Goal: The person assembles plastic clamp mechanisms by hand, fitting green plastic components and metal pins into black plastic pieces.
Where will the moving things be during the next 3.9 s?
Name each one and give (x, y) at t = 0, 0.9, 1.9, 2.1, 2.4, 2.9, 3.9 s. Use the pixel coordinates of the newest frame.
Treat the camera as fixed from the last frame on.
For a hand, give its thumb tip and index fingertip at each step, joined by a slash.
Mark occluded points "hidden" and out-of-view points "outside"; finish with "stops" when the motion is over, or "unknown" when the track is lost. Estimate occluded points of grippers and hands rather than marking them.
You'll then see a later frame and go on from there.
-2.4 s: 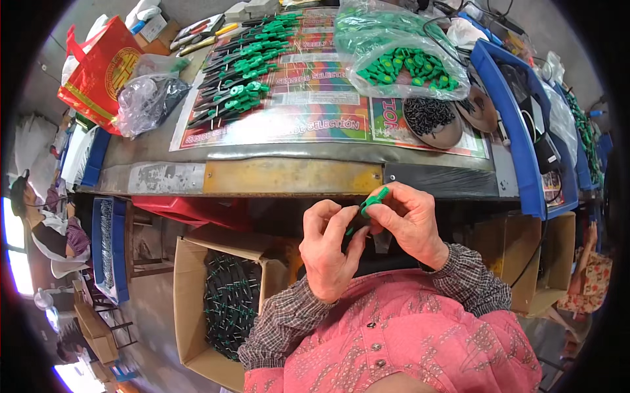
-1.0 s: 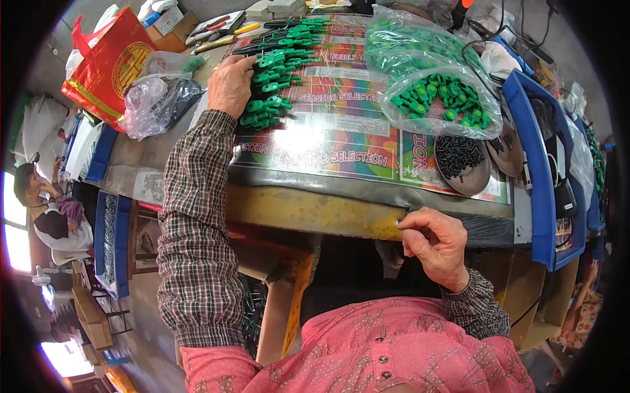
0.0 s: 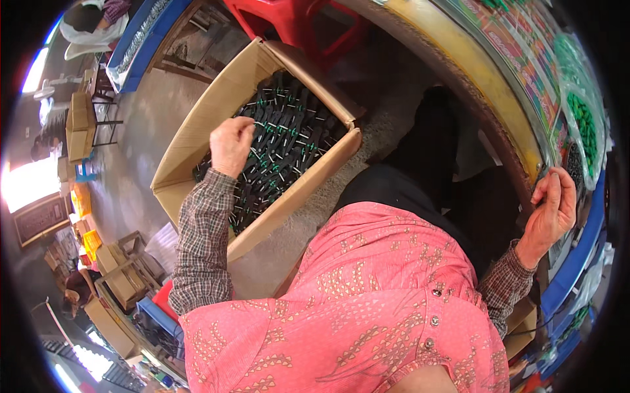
black plastic clamp body with metal cross pin: hidden (285, 106) (492, 202) (495, 205) (489, 205) (503, 211) (497, 215)
left hand: (251, 127)/(250, 122) (290, 104)/(281, 102) (503, 185)/(502, 180) (501, 193)/(506, 181) (494, 189)/(498, 177) (513, 197)/(513, 190) (509, 204)/(507, 199)
right hand: (555, 175)/(553, 166) (553, 172)/(552, 165) (486, 212)/(485, 204) (487, 216)/(491, 201) (481, 222)/(495, 202) (571, 212)/(573, 211) (583, 199)/(584, 199)

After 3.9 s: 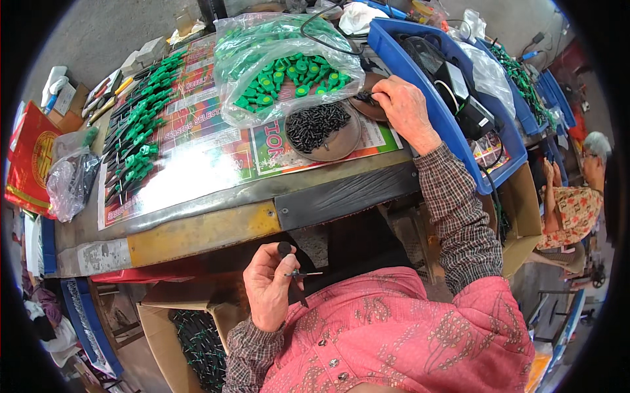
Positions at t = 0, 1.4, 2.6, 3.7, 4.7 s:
black plastic clamp body with metal cross pin: (294, 273) (295, 290) (299, 291) (285, 286) (288, 286)
left hand: (291, 256)/(292, 251) (298, 279)/(297, 271) (297, 273)/(301, 273) (272, 273)/(282, 263) (276, 270)/(283, 256)
right hand: (376, 95)/(377, 93) (299, 267)/(292, 259) (295, 266)/(298, 261) (289, 278)/(290, 275) (289, 276)/(293, 279)

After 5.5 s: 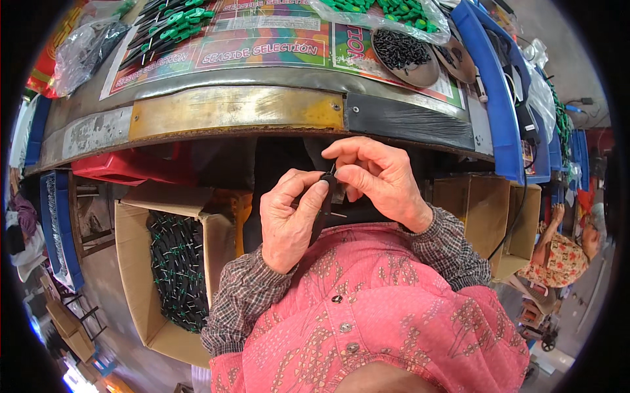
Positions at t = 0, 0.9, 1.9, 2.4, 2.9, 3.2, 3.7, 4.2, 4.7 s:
black plastic clamp body with metal cross pin: (323, 206) (325, 196) (313, 176) (310, 178) (318, 181) (325, 192) (335, 203) (330, 212) (335, 223)
green plastic forked part with threaded stem: hidden hidden hidden (394, 21) (383, 54) (368, 145) (360, 166) (353, 189) (348, 185)
small wire spring: (332, 169) (335, 170) (321, 146) (318, 148) (327, 150) (336, 162) hidden hidden hidden
left hand: (324, 186)/(329, 178) (326, 191)/(326, 182) (315, 167)/(315, 166) (312, 167)/(312, 166) (317, 176)/(318, 170) (326, 189)/(325, 182) (334, 200)/(335, 192) (339, 206)/(334, 198) (341, 201)/(339, 205)
right hand: (339, 169)/(335, 164) (336, 179)/(338, 174) (400, 19)/(399, 17) (397, 25)/(392, 16) (387, 63)/(379, 48) (371, 143)/(362, 134) (363, 163)/(355, 158) (354, 193)/(350, 184) (347, 170)/(344, 178)

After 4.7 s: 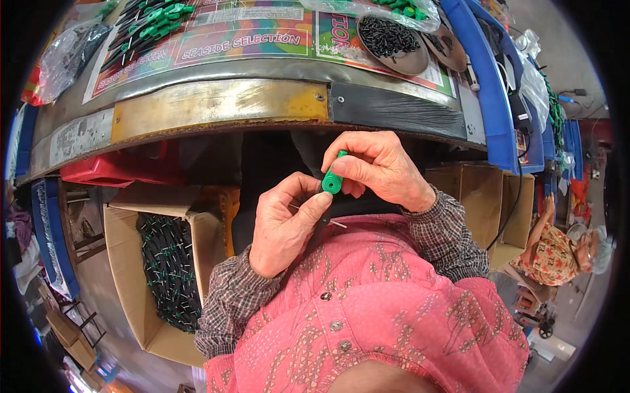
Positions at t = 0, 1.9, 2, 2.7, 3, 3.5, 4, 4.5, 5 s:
black plastic clamp body with metal cross pin: (322, 218) (301, 176) (300, 178) (309, 192) (308, 196) (307, 190) (300, 186) (303, 184) (305, 174)
green plastic forked part with threaded stem: (334, 179) (302, 125) (303, 126) (311, 141) (309, 144) (306, 143) (298, 137) (304, 131) (306, 118)
small black metal pin: hidden hidden hidden (313, 154) (310, 157) (307, 153) (303, 149) (300, 98) (306, 84)
left hand: (327, 195)/(326, 199) (301, 149)/(300, 146) (302, 150)/(301, 147) (310, 165)/(310, 164) (309, 168)/(309, 166) (303, 169)/(297, 161) (298, 161)/(297, 159) (301, 157)/(301, 155) (306, 140)/(307, 139)
right hand: (331, 163)/(329, 171) (397, 73)/(398, 65) (397, 73)/(399, 65) (323, 164)/(325, 149) (319, 167)/(321, 153) (314, 161)/(316, 148) (313, 154)/(315, 146) (311, 96)/(309, 91) (319, 86)/(317, 81)

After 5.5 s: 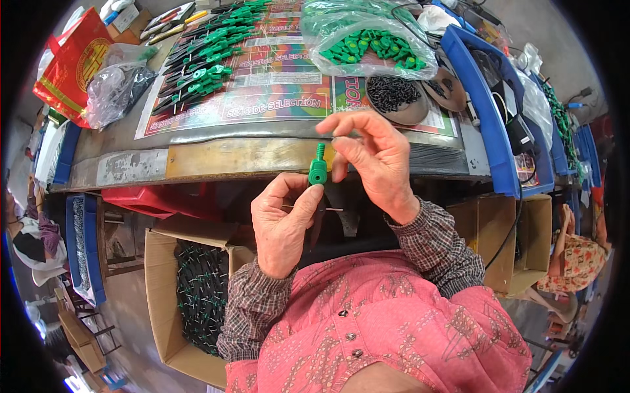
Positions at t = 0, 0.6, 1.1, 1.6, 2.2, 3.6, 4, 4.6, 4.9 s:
black plastic clamp body with metal cross pin: (318, 210) (304, 212) (304, 213) (304, 214) (306, 214) (303, 210) (304, 213) (307, 205) (301, 211)
green plastic forked part with threaded stem: (318, 169) (297, 171) (299, 173) (300, 174) (310, 179) stops
small black metal pin: (312, 162) (299, 181) (300, 183) hidden hidden hidden hidden hidden hidden
left hand: (317, 187)/(317, 188) (299, 191)/(298, 189) (301, 193)/(300, 189) (299, 194)/(295, 188) (311, 198)/(311, 199) (307, 197)/(303, 191) (308, 201)/(305, 195) (314, 204)/(306, 197) (317, 206)/(302, 195)
right hand: (336, 144)/(336, 137) (307, 190)/(311, 179) (308, 188)/(310, 179) (305, 188)/(311, 183) (310, 190)/(307, 186) (306, 184)/(311, 184) (311, 193)/(310, 189) (307, 188)/(317, 191) (308, 189)/(319, 193)

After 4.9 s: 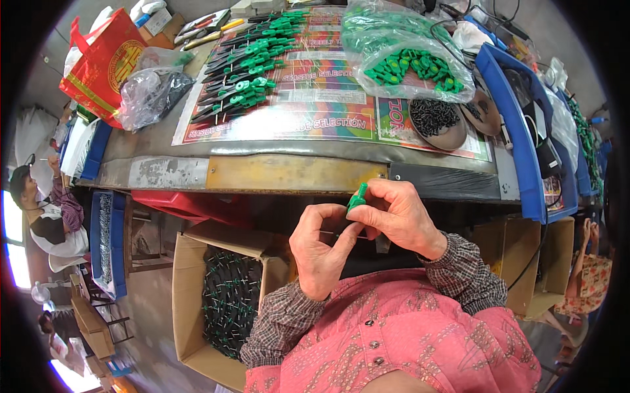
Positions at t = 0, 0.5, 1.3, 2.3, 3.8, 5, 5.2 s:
black plastic clamp body with metal cross pin: (343, 230) (339, 228) (306, 198) (229, 73) hidden hidden hidden
green plastic forked part with threaded stem: (357, 199) (357, 198) (332, 176) (254, 66) hidden hidden hidden
black plastic clamp body with metal cross pin: hidden hidden hidden hidden hidden (218, 329) (212, 303)
left hand: (357, 225)/(344, 214) (354, 226)/(340, 207) (315, 198)/(311, 173) (239, 78)/(240, 67) (227, 332)/(224, 330) (217, 331)/(211, 331) (208, 306)/(203, 301)
right hand: (352, 210)/(361, 213) (350, 209)/(355, 212) (345, 186)/(343, 188) (360, 180)/(358, 184) (383, 145)/(376, 141) (379, 154)/(372, 151) (373, 161)/(366, 160)

